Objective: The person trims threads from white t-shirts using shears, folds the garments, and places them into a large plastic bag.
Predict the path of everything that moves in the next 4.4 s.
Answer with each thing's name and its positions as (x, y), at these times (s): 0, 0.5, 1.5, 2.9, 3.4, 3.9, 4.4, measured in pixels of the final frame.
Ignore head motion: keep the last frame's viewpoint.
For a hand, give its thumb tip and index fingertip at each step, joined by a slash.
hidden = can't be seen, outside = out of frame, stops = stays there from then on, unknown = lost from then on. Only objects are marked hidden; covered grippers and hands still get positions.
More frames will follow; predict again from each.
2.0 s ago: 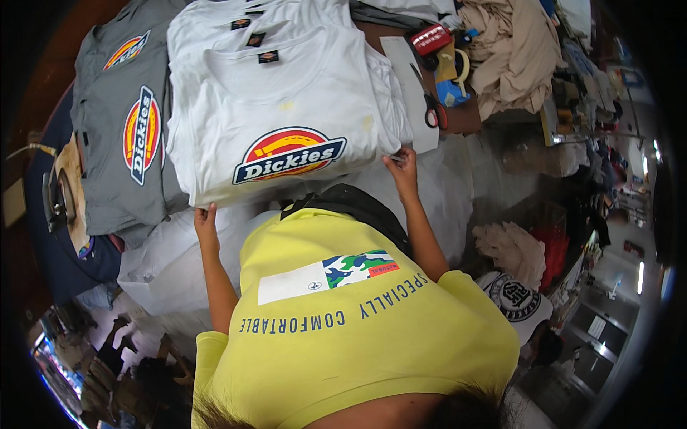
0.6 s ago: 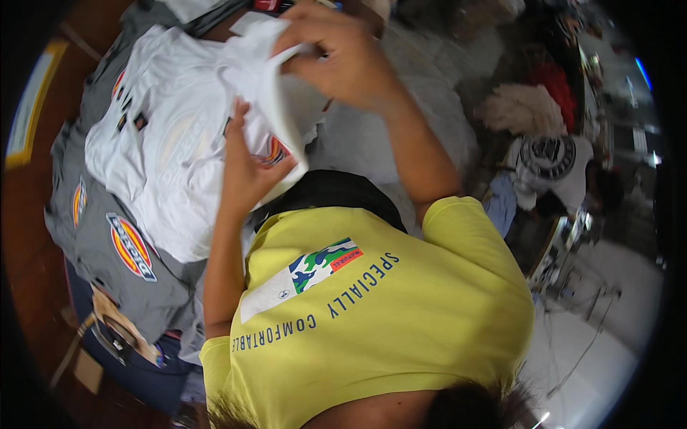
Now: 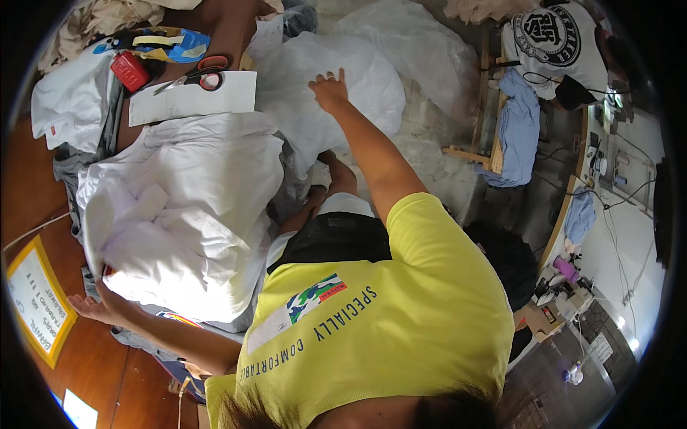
large translucent plastic bag: (333, 97) (327, 87) (410, 6) (342, 70) (314, 75) (328, 84) (332, 99)
left hand: (93, 277)/(72, 290) (270, 182)/(272, 163) outside/(320, 3) (214, 155)/(216, 82) (220, 97)/(163, 55) (178, 112)/(170, 101) (195, 122)/(182, 101)
right hand: (320, 100)/(312, 77) (302, 123)/(329, 113) (409, 64)/(404, 53) (293, 124)/(294, 121) (326, 111)/(332, 113) (317, 89)/(323, 82) (332, 123)/(334, 105)

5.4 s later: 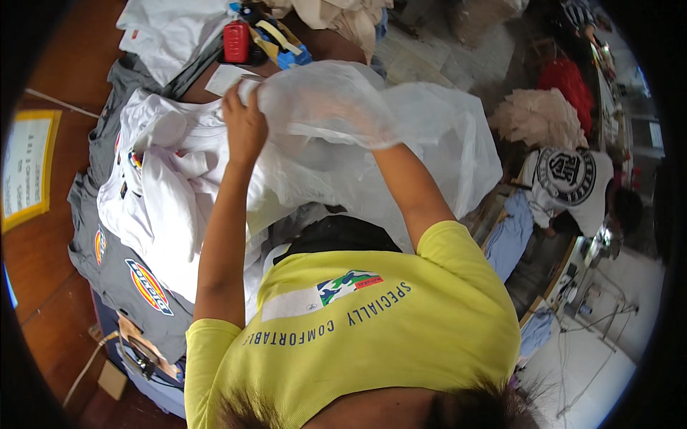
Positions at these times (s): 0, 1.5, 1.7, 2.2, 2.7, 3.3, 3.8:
large translucent plastic bag: (376, 139) (350, 131) (350, 135) (360, 130) (367, 131) (372, 133) (355, 129)
left hand: (257, 118)/(269, 91) (276, 105)/(293, 120) (283, 118)/(289, 124) (287, 123)/(290, 124) (291, 123)/(293, 126) (287, 114)/(273, 108) (277, 140)/(263, 121)
right hand: (314, 128)/(299, 105) (299, 118)/(281, 101) (296, 123)/(279, 106) (297, 116)/(294, 101) (307, 116)/(306, 104) (305, 120)/(300, 112) (314, 118)/(293, 106)

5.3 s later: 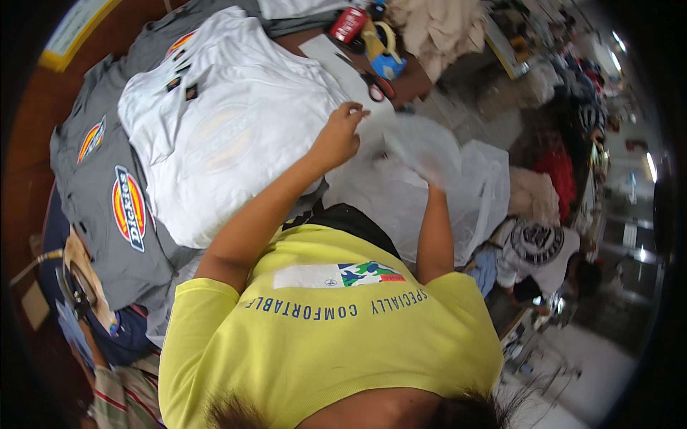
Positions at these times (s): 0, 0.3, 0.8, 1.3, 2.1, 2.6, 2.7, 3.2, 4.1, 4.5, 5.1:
inside-out white tank top: (231, 145) (235, 139) (228, 140) (205, 179) (211, 125) (202, 125) (197, 126) (209, 123) (208, 122) (212, 136) (209, 138)
large translucent plastic bag: (424, 188) (408, 165) (408, 165) (408, 165) (408, 165) (408, 165) (408, 165) (420, 167) (414, 164) stops
left hand: (351, 135)/(368, 113) (204, 179)/(193, 168) (166, 210)/(160, 216) (68, 242)/(64, 236) (170, 225)/(168, 224) (135, 233)/(139, 221) (128, 232)/(131, 219) (203, 245)/(196, 246) (150, 233)/(154, 232) (167, 243)/(161, 244) (210, 223)/(185, 213)
right hand: (414, 166)/(414, 159) (346, 162)/(330, 143) (316, 99)/(323, 91) (346, 4)/(344, 3) (319, 100)/(319, 82) (326, 158)/(322, 151) (330, 163)/(325, 159) (386, 192)/(385, 186) (316, 97)/(321, 88) (334, 107)/(335, 92) (313, 139)/(301, 120)

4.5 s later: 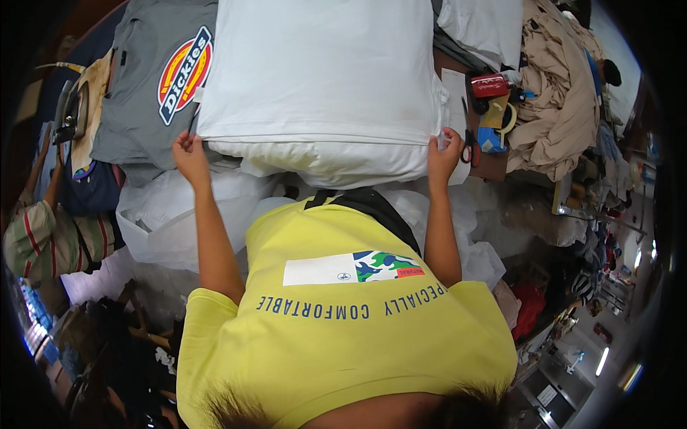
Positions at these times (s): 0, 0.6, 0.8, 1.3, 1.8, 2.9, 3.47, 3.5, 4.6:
inside-out white tank top: (322, 75) (317, 74) (319, 72) (320, 54) (322, 52) (324, 55) (324, 57) (323, 57) (322, 34)
left hand: (197, 133)/(190, 130) (254, 146)/(238, 120) (216, 141)/(214, 122) (205, 108)/(201, 100) (325, 136)/(327, 107) (196, 112)/(197, 100) (197, 111)/(199, 106) (196, 112)/(198, 107) (285, 135)/(279, 128)
right hand: (432, 138)/(443, 128) (397, 149)/(401, 126) (422, 148)/(420, 130) (432, 109)/(436, 107) (387, 113)/(391, 94) (426, 130)/(448, 108) (448, 118)/(450, 106) (445, 117)/(445, 104) (432, 15)/(430, 12)

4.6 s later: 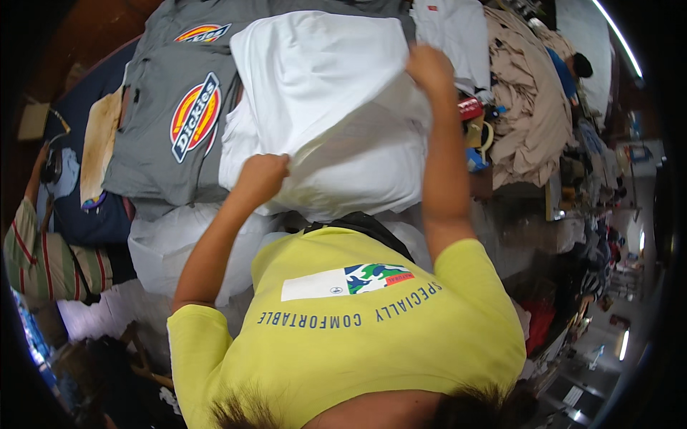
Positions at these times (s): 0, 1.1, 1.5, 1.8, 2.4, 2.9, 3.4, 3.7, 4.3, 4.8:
inside-out white tank top: (317, 80) (302, 76) (304, 78) (301, 77) (298, 77) (298, 76) (298, 71) stops
black and red handled shears: hidden (453, 162) (373, 182) (361, 179) (364, 180) (361, 179) (358, 168) (359, 168) (357, 163) (356, 163)
left hand: (289, 171)/(284, 166) (338, 163)/(329, 146) (342, 160)/(320, 123) (342, 162)/(316, 125) (340, 159)/(312, 124) (338, 155)/(310, 123) (336, 153)/(310, 120) (332, 147)/(305, 116) (328, 140)/(304, 110) (324, 136)/(299, 108)
right hand: (406, 53)/(405, 51) (451, 176)/(462, 165) (369, 206)/(378, 180) (357, 207)/(368, 177) (356, 204)/(371, 179) (353, 201)/(367, 178) (351, 192)/(365, 167) (352, 191)/(366, 168) (349, 186)/(364, 159) (347, 185)/(362, 157)

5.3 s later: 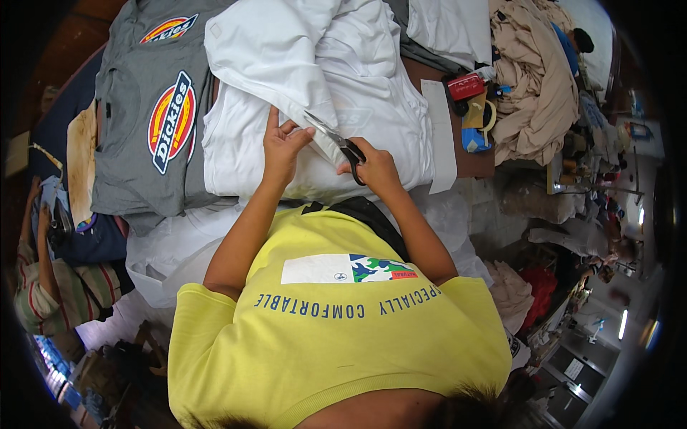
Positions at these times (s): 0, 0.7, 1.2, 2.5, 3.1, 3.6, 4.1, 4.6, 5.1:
inside-out white tank top: (270, 56) (269, 57) (278, 65) (302, 89) (298, 90) (299, 89) (298, 86) (297, 82) (297, 79)
black and red handled shears: (343, 144) (342, 142) (360, 148) (356, 168) (343, 161) (348, 160) (347, 158) (339, 152) (329, 144)
left hand: (312, 131)/(282, 99) (314, 131)/(286, 100) (296, 122)/(282, 108) (311, 152)/(302, 133) (313, 154)/(303, 132) (310, 149)/(297, 125) (304, 144)/(289, 120) (300, 141)/(285, 115) (297, 139)/(280, 113)
right hand: (335, 173)/(350, 142) (336, 167)/(350, 143) (349, 166)/(360, 152) (359, 193)/(367, 161) (346, 193)/(353, 156) (348, 191)/(356, 155) (346, 185)/(353, 154) (335, 182)/(346, 148) (327, 176)/(337, 140)

